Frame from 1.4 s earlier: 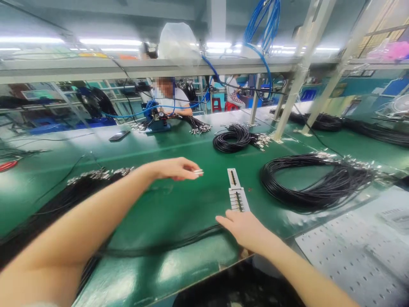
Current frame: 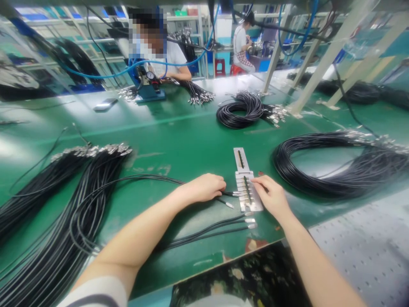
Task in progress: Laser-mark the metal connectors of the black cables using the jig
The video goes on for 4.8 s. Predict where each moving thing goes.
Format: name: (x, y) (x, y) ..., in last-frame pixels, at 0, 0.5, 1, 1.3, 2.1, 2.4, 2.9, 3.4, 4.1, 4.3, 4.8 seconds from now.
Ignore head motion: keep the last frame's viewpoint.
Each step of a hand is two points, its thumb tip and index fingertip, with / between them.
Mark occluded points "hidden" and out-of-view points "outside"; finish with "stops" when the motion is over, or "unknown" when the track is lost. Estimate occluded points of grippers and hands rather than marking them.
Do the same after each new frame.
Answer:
small bunch of black cables with metal connectors: (131, 179) (141, 177) (143, 176) (141, 175) (137, 179) (141, 175) (146, 174) (138, 176) (141, 179) (143, 177) (146, 177)
left hand: (221, 192)/(220, 195) (231, 179)/(232, 181) (231, 179)/(232, 181) (231, 179)/(238, 180) (229, 185)/(231, 187) (229, 181)/(228, 183) (231, 183)/(239, 182) (228, 189)/(236, 186) (230, 185)/(227, 188) (229, 188)/(225, 192) (229, 189)/(241, 187)
right hand: (256, 183)/(250, 182) (260, 182)/(251, 177) (258, 185)/(246, 178) (256, 186)/(246, 179) (265, 185)/(252, 178) (265, 186)/(251, 179) (261, 188)/(247, 182) (266, 187)/(252, 182) (271, 195)/(256, 184) (268, 195)/(251, 185) (267, 196)/(251, 187)

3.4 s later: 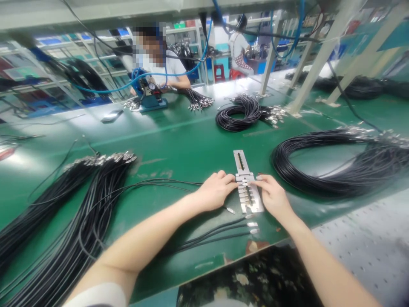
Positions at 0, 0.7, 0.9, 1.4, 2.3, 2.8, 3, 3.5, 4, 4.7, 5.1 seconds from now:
small bunch of black cables with metal connectors: (141, 182) (143, 185) (145, 183) (148, 183) (142, 189) (152, 185) (150, 185) (144, 195) (149, 201) (153, 197) (155, 197)
left hand: (227, 191)/(235, 187) (229, 187)/(227, 190) (228, 190)/(225, 194) (229, 192)/(240, 189) (230, 201)/(231, 203) (241, 202)/(243, 205) (250, 207)/(253, 210) (275, 223)/(268, 223) (282, 249)/(274, 249) (280, 237)/(275, 237) (280, 241)/(272, 242)
right hand: (265, 188)/(251, 183) (271, 195)/(255, 185) (268, 196)/(251, 186) (267, 197)/(251, 188) (273, 196)/(259, 188) (269, 195)/(262, 197) (266, 197)/(260, 203) (278, 220)/(270, 212) (285, 250)/(285, 242) (282, 237)/(277, 227) (283, 237)/(276, 232)

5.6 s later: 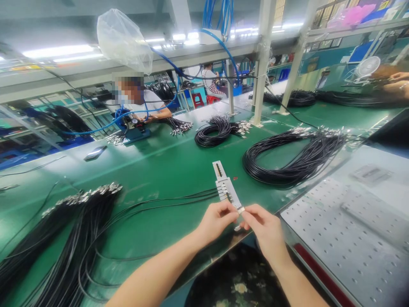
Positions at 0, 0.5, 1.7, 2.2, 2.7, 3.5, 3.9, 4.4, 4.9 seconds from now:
left hand: (240, 214)/(237, 218) (237, 212)/(237, 217) (215, 195)/(214, 195) (219, 194)/(221, 198) (219, 199)/(220, 199) (221, 225)/(217, 223) (215, 200)/(215, 203) (220, 201)/(224, 200) (216, 203)/(225, 197)
right hand: (242, 212)/(242, 214) (244, 212)/(245, 219) (259, 205)/(257, 200) (241, 193)/(231, 186) (239, 196)/(227, 188) (242, 191)/(244, 187) (238, 192)/(237, 197) (240, 198)/(228, 196) (241, 198)/(229, 197)

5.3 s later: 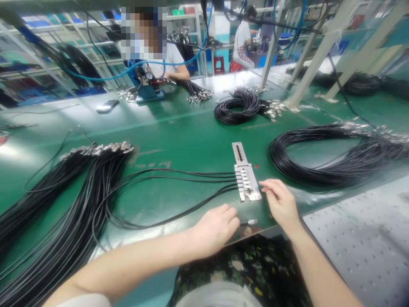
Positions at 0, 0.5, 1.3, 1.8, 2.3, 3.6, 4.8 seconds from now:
small bunch of black cables with metal connectors: (144, 174) (148, 172) (155, 167) (154, 169) (143, 172) (182, 165) (151, 171)
left hand: (236, 228)/(232, 227) (233, 190)/(231, 195) (236, 191)/(245, 192) (234, 199)/(245, 191) (238, 200)/(247, 192) (240, 193)/(240, 200) (247, 195)/(248, 179)
right hand: (270, 188)/(260, 184) (267, 188)/(258, 185) (264, 192)/(249, 189) (268, 189)/(254, 184) (259, 167)/(246, 160) (251, 202)/(251, 188) (236, 138)/(237, 138)

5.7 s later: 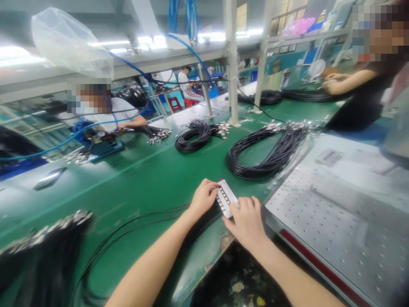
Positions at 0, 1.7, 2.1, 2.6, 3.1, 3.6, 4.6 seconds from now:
slotted metal jig with hinged lid: (226, 200) (328, 211) (327, 210) (326, 209) (329, 211) stops
small bunch of black cables with metal connectors: (141, 222) (275, 230) (280, 231) (284, 232) (284, 232) (285, 232) (287, 229)
white marker pen with red end: hidden outside (384, 214) (361, 207) (389, 219) (402, 228) outside
left hand: (217, 188)/(221, 186) (313, 205)/(313, 208) (313, 205)/(311, 208) (314, 206)/(310, 209) (312, 205)/(310, 209) (310, 205)/(308, 209) (312, 205)/(311, 195)
right hand: (227, 214)/(232, 209) outside (355, 204)/(359, 208) (335, 200)/(338, 207) (358, 211)/(363, 221) (370, 218)/(378, 230) (371, 238)/(371, 220)

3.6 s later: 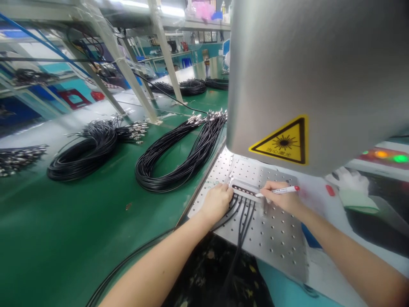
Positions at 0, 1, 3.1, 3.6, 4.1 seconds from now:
small bunch of black cables with metal connectors: (216, 227) (216, 224) (230, 216) stops
white marker pen with red end: (280, 191) (307, 211) stops
left hand: (228, 194)/(228, 198) (229, 194)/(227, 185) unknown
right hand: (264, 191)/(268, 198) (267, 206)/(266, 191) (326, 219)/(321, 215) stops

